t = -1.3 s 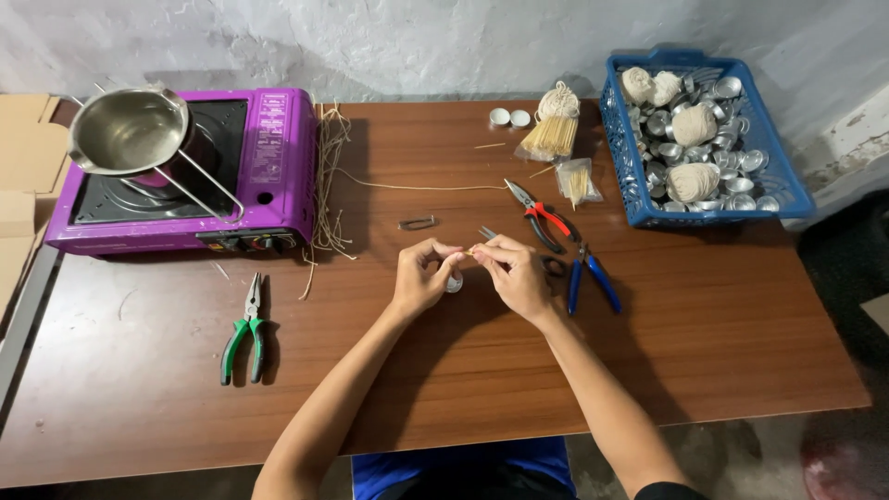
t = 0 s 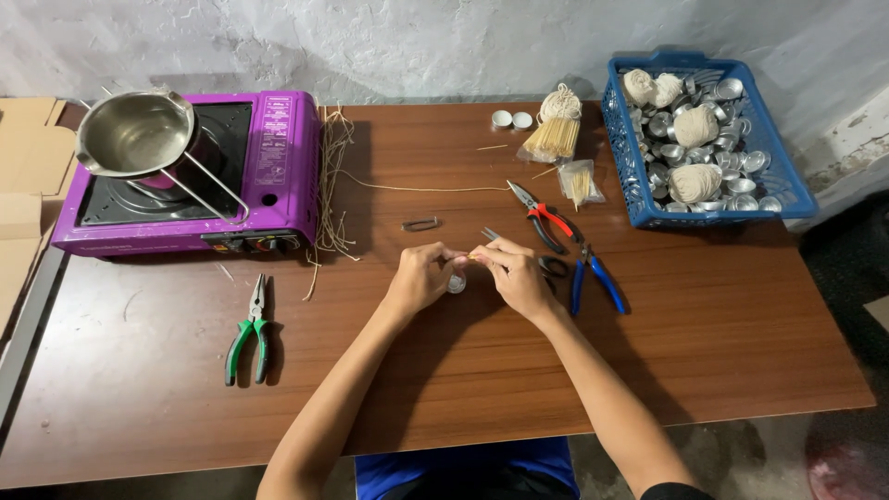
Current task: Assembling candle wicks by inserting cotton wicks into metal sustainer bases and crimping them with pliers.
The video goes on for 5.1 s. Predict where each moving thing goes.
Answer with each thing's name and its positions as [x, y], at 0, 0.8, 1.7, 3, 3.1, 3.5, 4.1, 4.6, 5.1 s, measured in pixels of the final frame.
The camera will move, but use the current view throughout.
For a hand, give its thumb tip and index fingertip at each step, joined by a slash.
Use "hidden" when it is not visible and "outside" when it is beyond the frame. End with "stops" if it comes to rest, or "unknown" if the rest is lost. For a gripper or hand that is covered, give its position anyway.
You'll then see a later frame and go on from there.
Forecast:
wooden toothpick with wick: [467, 257] [467, 258] [471, 252] [454, 276] stops
left hand: [463, 259]/[459, 259] [462, 264]/[454, 267] [460, 254]/[456, 259] [440, 281]/[437, 275] [442, 286]/[441, 279] [441, 286]/[442, 278] [438, 289]/[438, 274] [447, 304]/[433, 269] [446, 308]/[442, 265]
right hand: [476, 254]/[468, 251] [473, 257]/[466, 254] [486, 252]/[484, 251] [467, 279]/[466, 281] [468, 282]/[466, 283] [469, 282]/[466, 281] [464, 281]/[463, 280] [469, 281]/[467, 268] [565, 299]/[609, 266]

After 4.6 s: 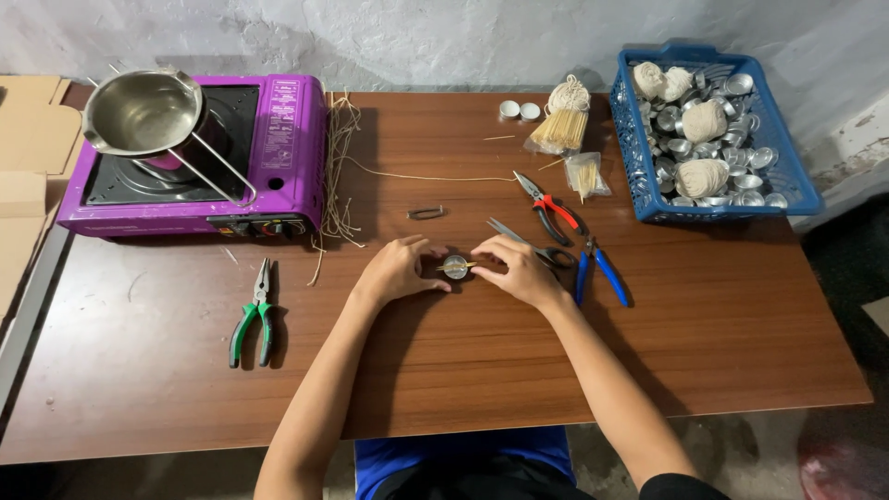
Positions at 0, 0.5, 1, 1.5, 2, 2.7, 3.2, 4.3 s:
blue-handled cutters: [596, 268] [592, 264] [548, 223] [493, 199] stops
right hand: [475, 269]/[473, 256] [570, 289]/[614, 258] [542, 253]/[552, 208] [490, 220]/[495, 186] [464, 290]/[460, 251] [463, 285]/[456, 255] [469, 291]/[462, 245] [474, 270]/[477, 266]

